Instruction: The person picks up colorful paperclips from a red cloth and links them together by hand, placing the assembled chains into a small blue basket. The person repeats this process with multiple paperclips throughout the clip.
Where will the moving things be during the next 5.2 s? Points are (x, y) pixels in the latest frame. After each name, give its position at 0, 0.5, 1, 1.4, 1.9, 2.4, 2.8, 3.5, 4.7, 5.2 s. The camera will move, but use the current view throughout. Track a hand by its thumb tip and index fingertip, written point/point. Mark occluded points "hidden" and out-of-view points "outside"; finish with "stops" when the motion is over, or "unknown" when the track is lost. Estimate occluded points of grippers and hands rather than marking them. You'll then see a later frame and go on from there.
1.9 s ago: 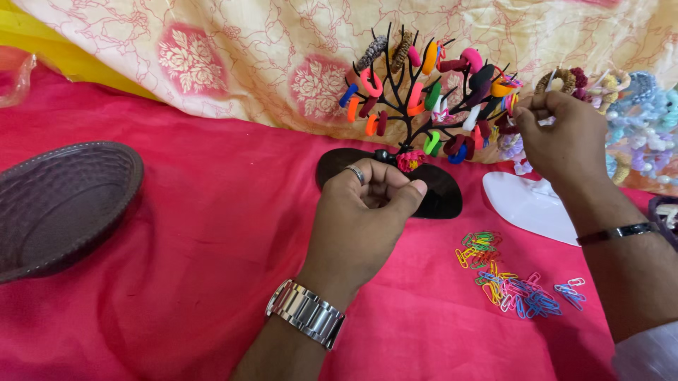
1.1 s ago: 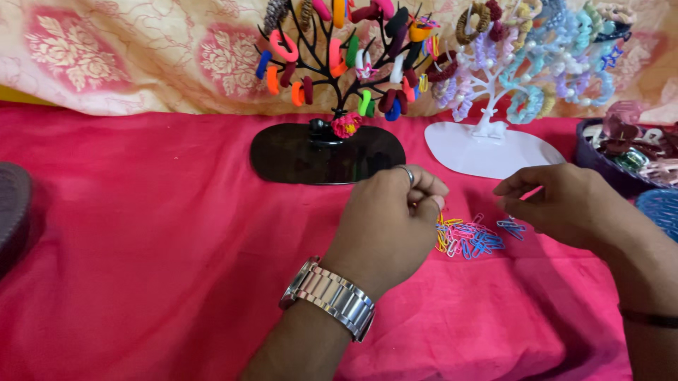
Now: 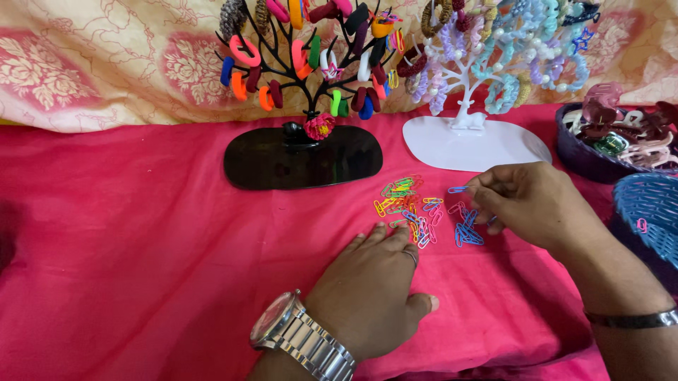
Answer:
yellow paperclip: hidden hidden hidden (431, 219) (425, 216) (453, 189) (436, 172) (426, 175) (417, 184) (394, 184)
yellow paperclip: hidden hidden (386, 234) (384, 233) (385, 225) (400, 214) (415, 179) (416, 178) (410, 181) (383, 179)
left hand: (428, 299)/(407, 262) (404, 248)/(392, 239) (378, 235)/(364, 238) (374, 241)/(366, 245) (377, 228)/(369, 237) (396, 210)/(393, 197) (413, 191)/(408, 172) (416, 186)/(425, 180) (405, 186)/(410, 191) (379, 180)/(388, 189)
right hand: (467, 189)/(470, 201) (464, 193)/(466, 202) (408, 237)/(428, 226) (450, 203)/(448, 203) (428, 218)/(433, 213) (462, 196)/(456, 190) (451, 181)/(440, 181) (449, 180)/(451, 176) (441, 191)/(425, 182) (418, 181)/(406, 189)

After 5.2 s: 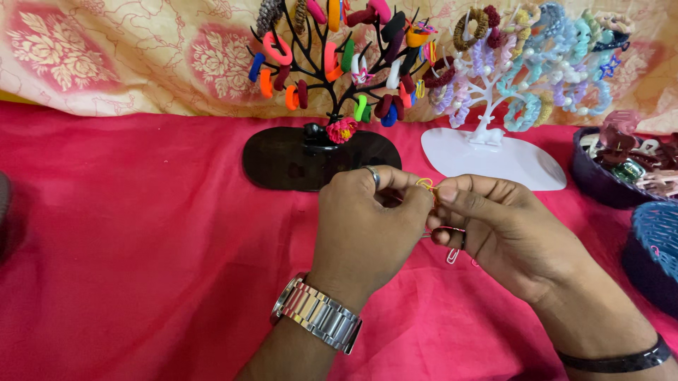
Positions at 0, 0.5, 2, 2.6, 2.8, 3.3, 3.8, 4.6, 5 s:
yellow paperclip: (433, 190) (409, 155) (439, 34) (432, 45) stops
yellow paperclip: (425, 184) (382, 167) (364, 156) (362, 158) (360, 156) (364, 120) (372, 115) (375, 136) (394, 15)
left hand: (422, 185)/(428, 195) (382, 170)/(382, 176) (363, 159)/(363, 165) (361, 159)/(362, 166) (360, 159)/(360, 165) (366, 128)/(369, 131) (383, 116)/(382, 134) (359, 136)/(360, 138) (325, 130)/(328, 137)
right hand: (455, 189)/(441, 197) (435, 160)/(424, 164) (451, 44)/(454, 38) (442, 51)/(449, 50) (438, 57)/(441, 59) (393, 125)/(373, 134) (399, 135)/(389, 142) (399, 130)/(392, 138) (411, 28)/(408, 33)

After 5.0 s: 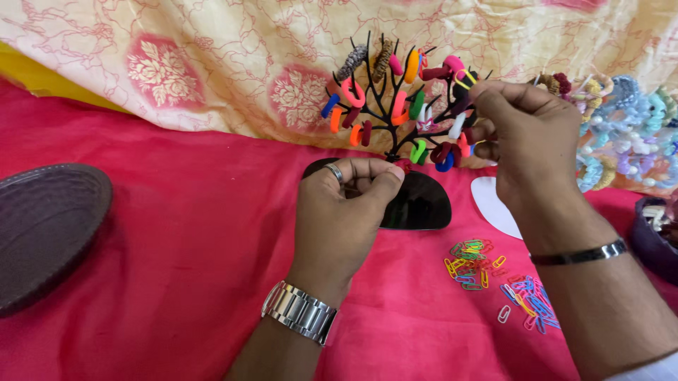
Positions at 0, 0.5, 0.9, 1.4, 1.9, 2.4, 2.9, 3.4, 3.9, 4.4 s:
yellow paperclip: (466, 79) (440, 46) (419, 58) hidden hidden hidden hidden hidden hidden hidden
yellow paperclip: hidden hidden hidden (515, 286) (530, 284) (534, 270) (538, 254) (537, 250) (535, 239) (533, 229)
left hand: (395, 171)/(396, 177) (362, 178)/(364, 184) (364, 179)/(366, 182) (447, 223)/(448, 230) (513, 335)/(472, 268) (504, 315)/(466, 289) (527, 274)/(499, 252) (505, 242)/(500, 244) (495, 233)/(494, 235) (516, 242)/(505, 242)
right hand: (480, 92)/(477, 94) (450, 52)/(455, 54) (429, 70)/(438, 66) (511, 218)/(520, 210) (521, 295)/(523, 282) (523, 292)/(531, 288) (535, 269)/(530, 268) (527, 253)/(525, 234) (509, 250)/(499, 244) (532, 236)/(520, 234)

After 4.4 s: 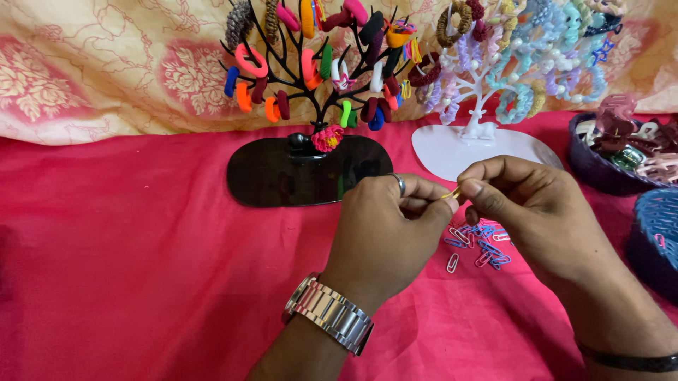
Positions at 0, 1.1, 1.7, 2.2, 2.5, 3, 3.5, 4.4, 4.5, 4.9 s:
yellow paperclip: (451, 195) (389, 173) (321, 140) (327, 62) outside outside outside (320, 5) stops
left hand: (451, 201)/(443, 202) (379, 172)/(377, 169) (304, 136)/(308, 135) (282, 130)/(285, 128) (258, 130)/(263, 133) (260, 134)/(268, 132) (241, 125)/(251, 124) (223, 119)/(232, 118) (234, 121)/(243, 124) (365, 180)/(361, 188)
right hand: (470, 188)/(459, 187) (421, 183)/(419, 195) (367, 136)/(357, 140) (349, 71)/(347, 74) outside outside outside (321, 3)/(334, 11) (329, 5)/(339, 10) (448, 117)/(449, 128)

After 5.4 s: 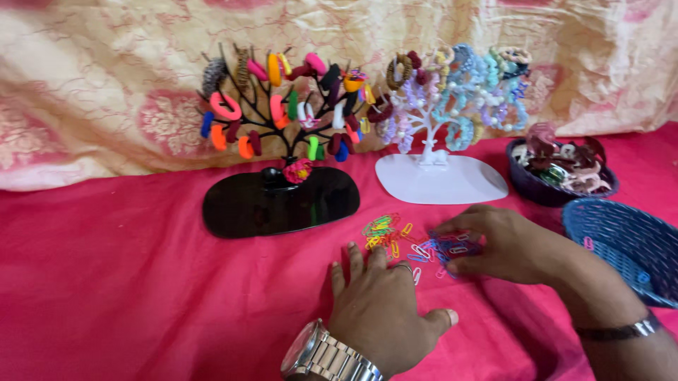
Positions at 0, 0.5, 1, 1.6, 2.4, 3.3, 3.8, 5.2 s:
blue paperclip: hidden (463, 248) (471, 239) (485, 238) (467, 233) (486, 244) (543, 262) (585, 241)
left hand: (446, 321)/(396, 287) (442, 284)/(422, 271) (488, 249)/(472, 234) (491, 238)/(480, 232) (475, 237)/(466, 240) (498, 246)/(492, 256) (554, 265)/(547, 276) (581, 244)/(577, 241)
right hand: (453, 269)/(433, 231) (477, 255)/(473, 244) (486, 245)/(484, 235) (488, 244)/(485, 237) (491, 241)/(484, 233) outside (607, 254)/(589, 240) (666, 227)/(664, 218)

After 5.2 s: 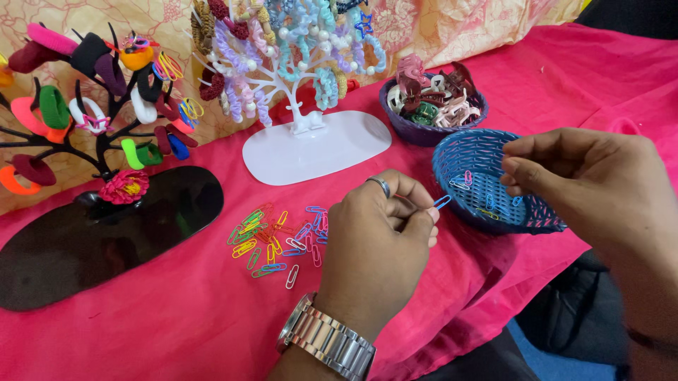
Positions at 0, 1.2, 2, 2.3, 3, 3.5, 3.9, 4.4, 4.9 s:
blue paperclip: hidden hidden hidden hidden (281, 237) (262, 253) (322, 237) (395, 221) (410, 216)
left hand: (434, 211)/(430, 208) (372, 252)/(347, 229) (252, 346)/(203, 283) outside/(175, 297) (238, 350)/(171, 295) (253, 288)/(251, 266) (294, 252)/(298, 255) (372, 232)/(377, 234) (395, 230)/(395, 230)
right hand: (513, 164)/(512, 153) (455, 160)/(455, 143) (292, 270)/(285, 247) (262, 292)/(262, 250) (292, 237)/(294, 228) (286, 252)/(286, 246) (343, 239)/(336, 235) (416, 223)/(404, 225) (435, 217)/(424, 212)

